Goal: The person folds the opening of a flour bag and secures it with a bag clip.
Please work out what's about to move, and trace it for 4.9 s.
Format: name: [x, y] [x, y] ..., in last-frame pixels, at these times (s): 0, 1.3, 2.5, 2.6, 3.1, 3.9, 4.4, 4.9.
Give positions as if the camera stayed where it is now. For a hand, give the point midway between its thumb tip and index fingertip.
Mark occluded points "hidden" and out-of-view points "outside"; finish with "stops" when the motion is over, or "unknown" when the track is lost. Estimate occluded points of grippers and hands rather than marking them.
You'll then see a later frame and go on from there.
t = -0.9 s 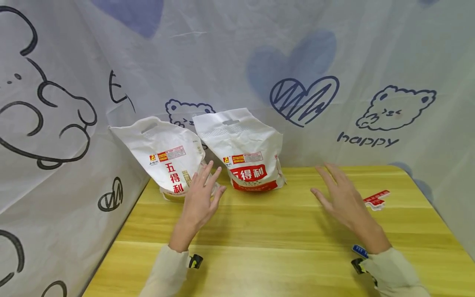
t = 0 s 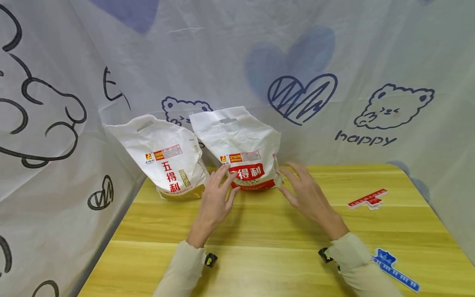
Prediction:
white flour bag with red label: [243, 153] [242, 154] [241, 155] [242, 155] [246, 159] [258, 167] [264, 176] [268, 181]
left hand: [236, 179] [238, 177] [239, 176] [240, 177] [246, 182] [259, 192] [264, 201] [269, 209]
right hand: [276, 178] [262, 173] [262, 175] [263, 176] [270, 182] [284, 193] [290, 202] [297, 209]

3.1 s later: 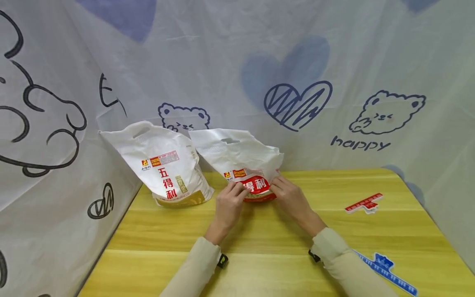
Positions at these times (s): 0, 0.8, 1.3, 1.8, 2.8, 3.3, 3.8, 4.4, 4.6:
white flour bag with red label: [243, 164] [256, 173] [262, 181] [266, 187] [269, 188] [277, 188] stops
left hand: [244, 187] [256, 197] [261, 206] [266, 214] [269, 219] [271, 200] [277, 160] [280, 164] [277, 165]
right hand: [267, 187] [281, 198] [287, 208] [294, 214] [297, 220] [311, 205] [319, 183] [312, 181] [313, 182]

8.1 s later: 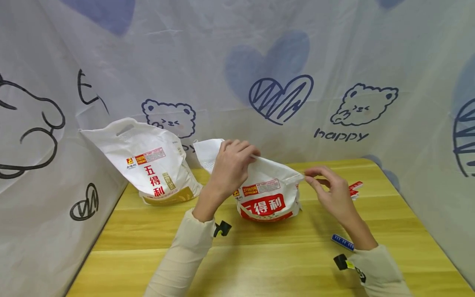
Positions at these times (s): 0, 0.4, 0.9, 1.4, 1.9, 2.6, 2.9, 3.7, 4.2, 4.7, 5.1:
blue bag clip: [345, 243] [345, 243] [345, 243] [345, 243] [345, 243] [356, 245] [357, 246] [350, 242] [345, 242] [339, 228] [336, 217]
right hand: [301, 175] [311, 184] [317, 201] [327, 215] [334, 225] [345, 235] [348, 237] [348, 235] [344, 230] [340, 219] [339, 210]

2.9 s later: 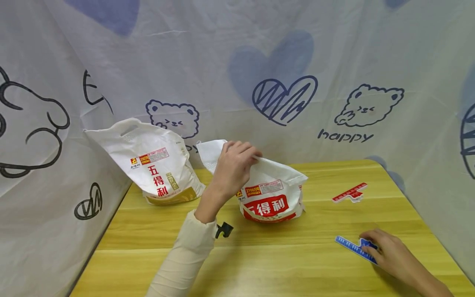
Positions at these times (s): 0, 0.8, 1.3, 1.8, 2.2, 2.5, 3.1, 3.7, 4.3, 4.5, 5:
blue bag clip: [363, 250] [358, 246] [353, 245] [347, 231] [345, 221] [346, 211] [348, 198] [338, 187] [331, 180] [328, 177] [325, 169]
right hand: [352, 239] [352, 237] [349, 232] [345, 221] [343, 212] [344, 204] [345, 190] [339, 182] [334, 174] [332, 172] [326, 165]

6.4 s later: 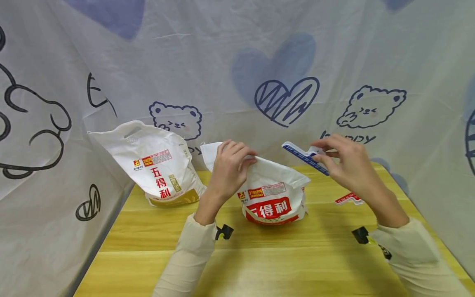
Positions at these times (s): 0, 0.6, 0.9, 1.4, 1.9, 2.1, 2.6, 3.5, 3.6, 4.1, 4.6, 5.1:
blue bag clip: [307, 157] [299, 160] [296, 161] [290, 162] [286, 165] [284, 166] [280, 167] stops
left hand: [254, 158] [253, 158] [253, 157] [252, 156] [253, 155] [253, 155] [252, 154] [253, 155] [254, 155] [253, 156] [250, 161] [250, 179]
right hand: [308, 153] [303, 154] [300, 155] [296, 157] [290, 159] [288, 159] [283, 162] [280, 163] [281, 163] [281, 162] [290, 169] [297, 181]

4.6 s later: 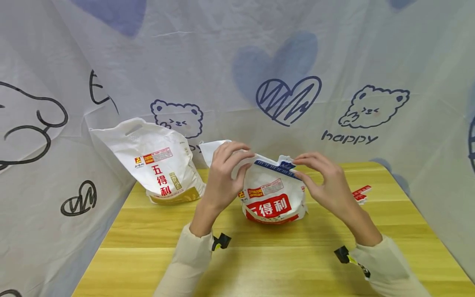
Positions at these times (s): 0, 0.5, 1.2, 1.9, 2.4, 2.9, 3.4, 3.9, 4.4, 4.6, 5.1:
white flour bag with red label: [264, 184] [264, 184] [264, 184] [263, 182] [263, 182] [260, 179] [253, 171] [247, 164] [243, 157] stops
blue bag clip: [281, 167] [281, 167] [281, 167] [281, 168] [280, 169] [276, 165] [269, 157] [261, 148] [256, 141] stops
left hand: [250, 159] [251, 178] [259, 201] [265, 211] [265, 208] [263, 204] [256, 195] [250, 187] [244, 178] [244, 176] [242, 174]
right hand: [291, 168] [297, 181] [297, 199] [291, 208] [288, 206] [285, 200] [278, 190] [270, 181] [265, 173] [264, 171] [263, 169]

